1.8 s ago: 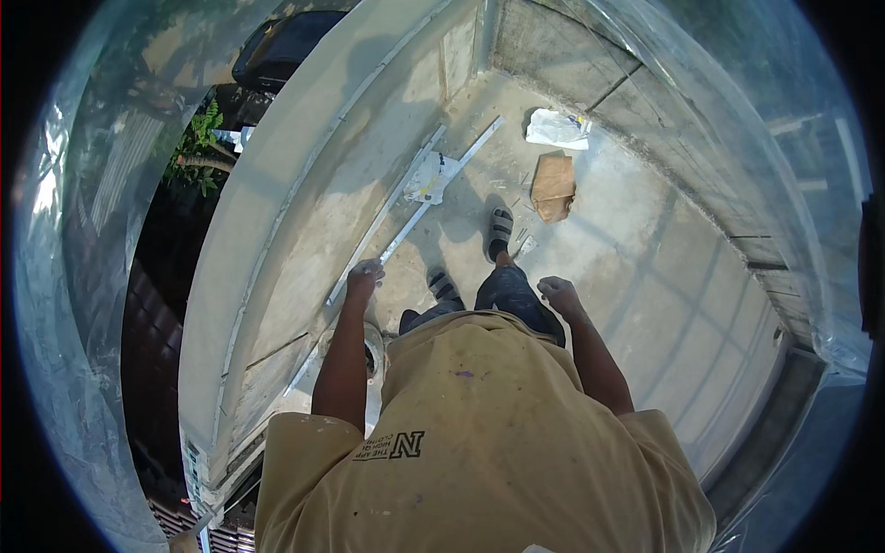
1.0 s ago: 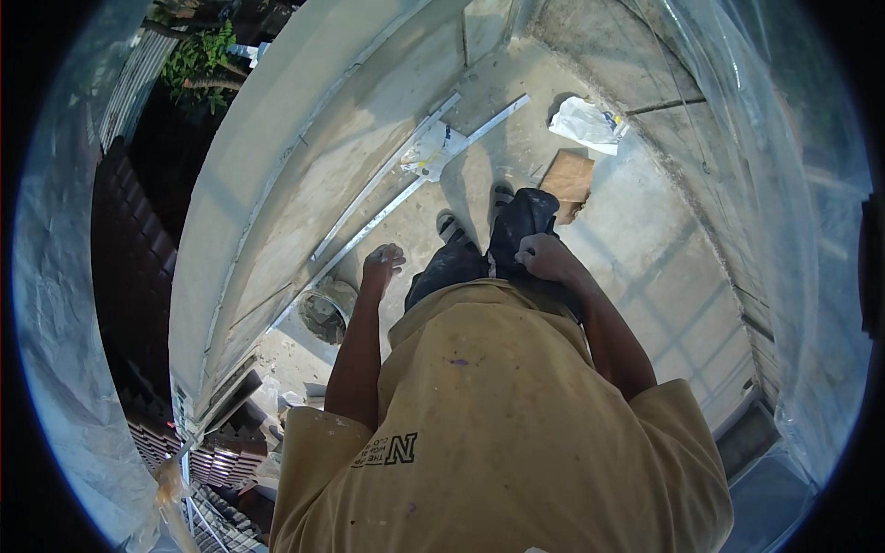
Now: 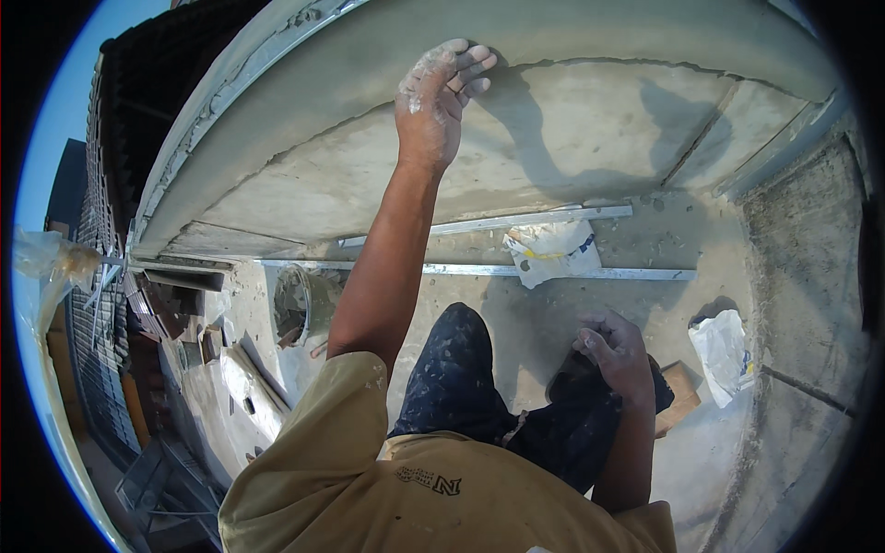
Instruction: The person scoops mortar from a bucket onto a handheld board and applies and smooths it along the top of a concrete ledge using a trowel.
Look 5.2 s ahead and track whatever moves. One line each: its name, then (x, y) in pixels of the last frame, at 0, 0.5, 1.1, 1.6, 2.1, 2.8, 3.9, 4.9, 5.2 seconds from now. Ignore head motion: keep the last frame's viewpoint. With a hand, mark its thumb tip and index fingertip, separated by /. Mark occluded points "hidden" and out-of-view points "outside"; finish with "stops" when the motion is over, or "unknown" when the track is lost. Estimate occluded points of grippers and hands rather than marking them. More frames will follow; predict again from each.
round mortar bucket: (304, 304) (304, 304) (335, 299) (384, 305) (391, 306) stops
flat rectangular plastering board: hidden hidden (345, 290) (345, 290) (425, 286) (370, 283) (355, 346) (240, 260) (218, 193)
wooden-handled trowel: hidden (262, 359) (262, 359) (262, 359) (262, 359) hidden (389, 324) (418, 298) (418, 298)
left hand: (451, 59)/(469, 53) (327, 308)/(346, 307) (349, 327)/(353, 325) (392, 361)/(402, 371) (404, 297)/(403, 294) (323, 324)/(306, 307) (323, 358)/(329, 351) (234, 285)/(228, 280) (211, 231)/(197, 226)
right hand: (584, 336)/(582, 324) (587, 304)/(589, 295) (577, 294)/(581, 289) (573, 313)/(583, 301) (573, 340)/(580, 328) (369, 305)/(367, 282) (417, 338)/(417, 331) (432, 317)/(425, 283) (510, 296)/(511, 258)

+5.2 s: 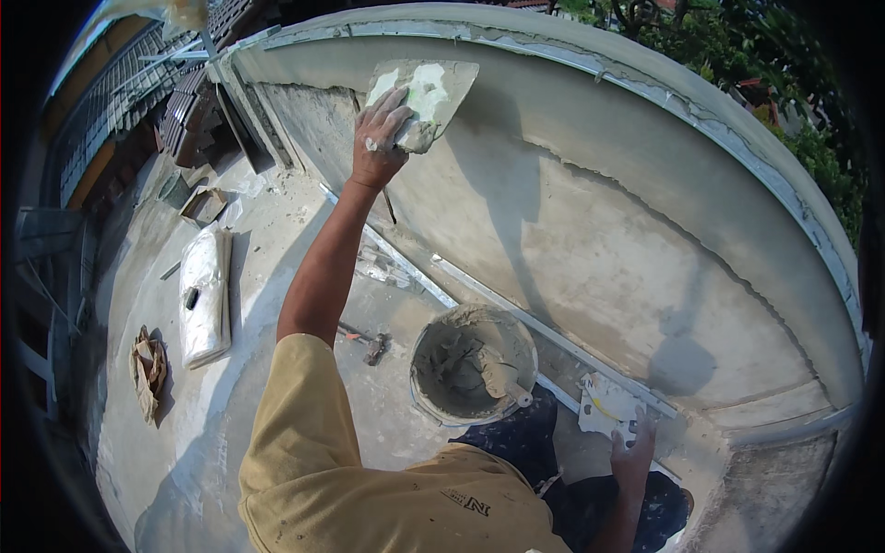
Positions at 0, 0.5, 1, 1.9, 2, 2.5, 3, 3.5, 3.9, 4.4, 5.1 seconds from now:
flat rectangular plastering board: (422, 102) (460, 130) (421, 92) (456, 124) (401, 108) (608, 173) (547, 121) (561, 119) (567, 179) (609, 211) (661, 206)
left hand: (406, 128)/(408, 106) (440, 159)/(441, 124) (430, 130)/(421, 106) (455, 172)/(445, 136) (413, 137)/(406, 123) (589, 219)/(593, 165) (545, 176)/(532, 126) (541, 141)/(581, 108) (542, 204)/(582, 175) (590, 234)/(632, 211) (644, 230)/(691, 214)
right hand: (616, 435)/(640, 407) (615, 436)/(636, 407) (615, 444)/(635, 417) (610, 443)/(628, 419) (611, 443)/(628, 419) (601, 442)/(618, 417) (604, 458)/(620, 437) (603, 449)/(618, 428) (601, 447)/(616, 426) (600, 451)/(616, 430) (600, 457)/(618, 433)

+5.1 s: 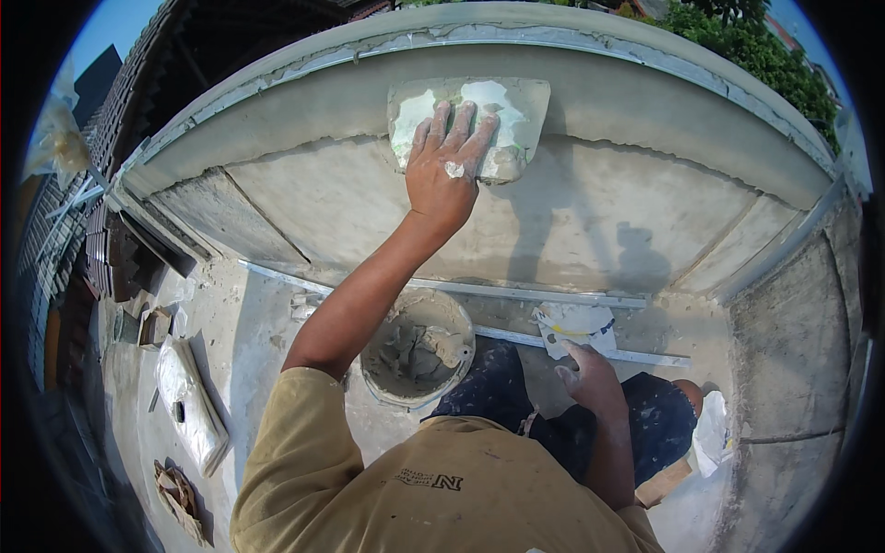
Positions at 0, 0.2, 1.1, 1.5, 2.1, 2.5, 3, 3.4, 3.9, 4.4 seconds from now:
flat rectangular plastering board: (467, 127) (474, 101) (236, 162) (229, 144) (207, 179) (267, 141) (245, 147) (353, 225) (356, 373) (387, 352)
left hand: (464, 154)/(492, 116) (481, 128)/(507, 94) (242, 184)/(231, 161) (230, 162)/(220, 136) (225, 196)/(220, 195) (287, 169)/(266, 146) (270, 163)/(265, 165) (373, 250)/(364, 237) (331, 373)/(338, 363) (351, 341)/(373, 333)
right hand: (563, 373)/(569, 343) (561, 376)/(568, 347) (583, 353)/(585, 331) (573, 354)/(575, 334) (575, 358)/(577, 338) (564, 357)/(567, 338) (571, 361)/(574, 341) (541, 348)/(543, 328) (462, 347)/(465, 343) (506, 388)/(489, 360)

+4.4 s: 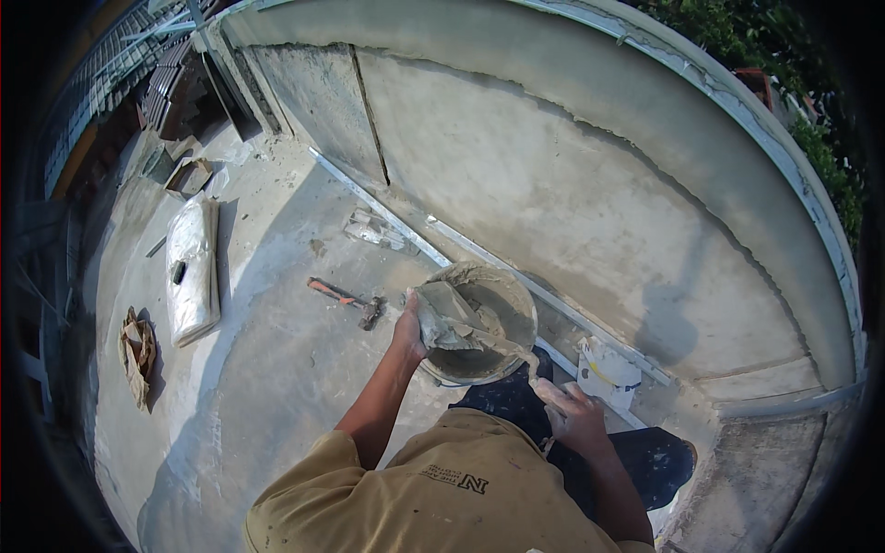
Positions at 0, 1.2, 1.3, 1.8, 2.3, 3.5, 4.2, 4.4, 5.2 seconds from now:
flat rectangular plastering board: (447, 317) (437, 312) (432, 312) (415, 343) (404, 334) (699, 335) (817, 311) (783, 334) (795, 356)
wooden-handled trowel: (509, 348) (520, 344) (522, 347) (503, 322) (489, 344) hidden (487, 348) stops
left hand: (416, 290)/(440, 291) (406, 303)/(434, 297) (398, 301)/(424, 294) (388, 317)/(407, 318) (369, 314)/(389, 309) (656, 333)/(664, 326) (554, 312)/(555, 305) (570, 310)/(571, 306) (588, 300)/(588, 292)
right hand: (552, 410)/(552, 378) (540, 402)/(545, 373) (549, 408)/(552, 379) (522, 344)/(523, 337) (531, 368)/(524, 360) (667, 362)/(675, 348) (797, 348)/(824, 321) (772, 366)/(797, 340) (781, 382)/(809, 359)

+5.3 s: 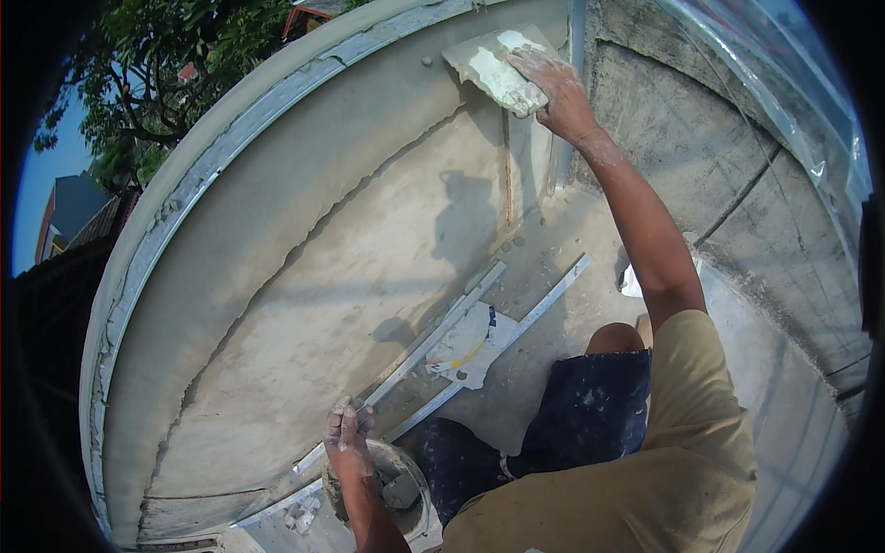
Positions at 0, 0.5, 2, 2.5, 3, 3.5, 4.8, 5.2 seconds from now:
flat rectangular plastering board: (501, 69) (531, 37) (556, 47) (543, 55) (352, 205) (380, 111) (410, 186) (391, 194)
left hand: (350, 412)/(348, 400) (352, 421)/(350, 411) (370, 410)/(369, 403) (364, 416)/(363, 409) (404, 407)/(403, 391) (355, 476)/(353, 468) (364, 456)/(366, 447) (370, 459)/(370, 449)
right hand: (536, 104)/(511, 60) (561, 75)/(541, 36) (551, 74)/(557, 65) (536, 79)/(541, 74) (413, 221)/(371, 175) (435, 143)/(374, 101) (464, 201)/(403, 166) (440, 206)/(379, 173)

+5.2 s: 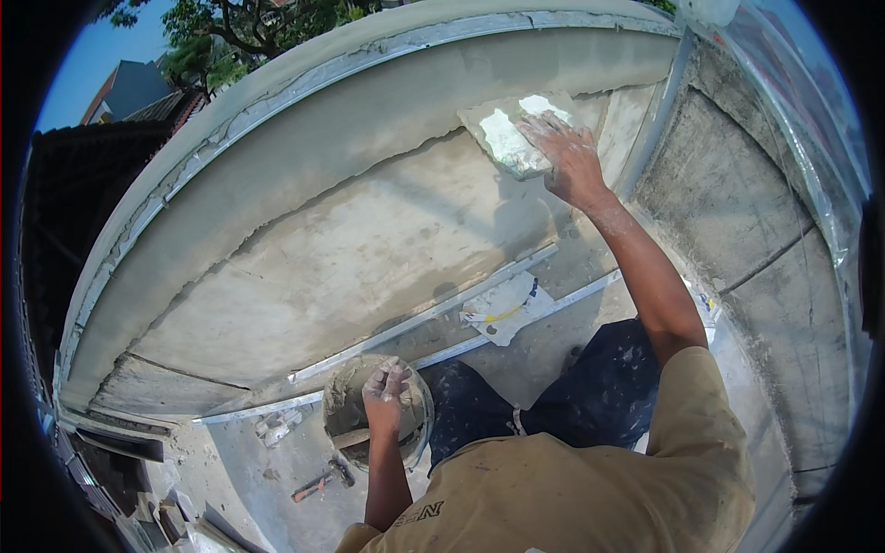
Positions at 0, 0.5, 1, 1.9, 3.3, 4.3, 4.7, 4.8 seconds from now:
flat rectangular plastering board: (520, 133) (469, 144) (433, 164) (459, 153) (470, 115) (332, 163) (320, 350) (333, 355)
left hand: (397, 367)/(398, 360) (405, 366)/(406, 359) (407, 371)/(408, 364) (409, 378)/(411, 371) (424, 325)/(420, 315) (416, 384)/(415, 375) (354, 409)/(370, 380) (360, 408)/(374, 381)
right hand: (551, 157)/(519, 113) (491, 157)/(465, 129) (457, 181)/(425, 152) (476, 190)/(470, 144) (491, 158)/(493, 115) (338, 211)/(342, 153) (325, 375)/(324, 352) (349, 392)/(347, 371)

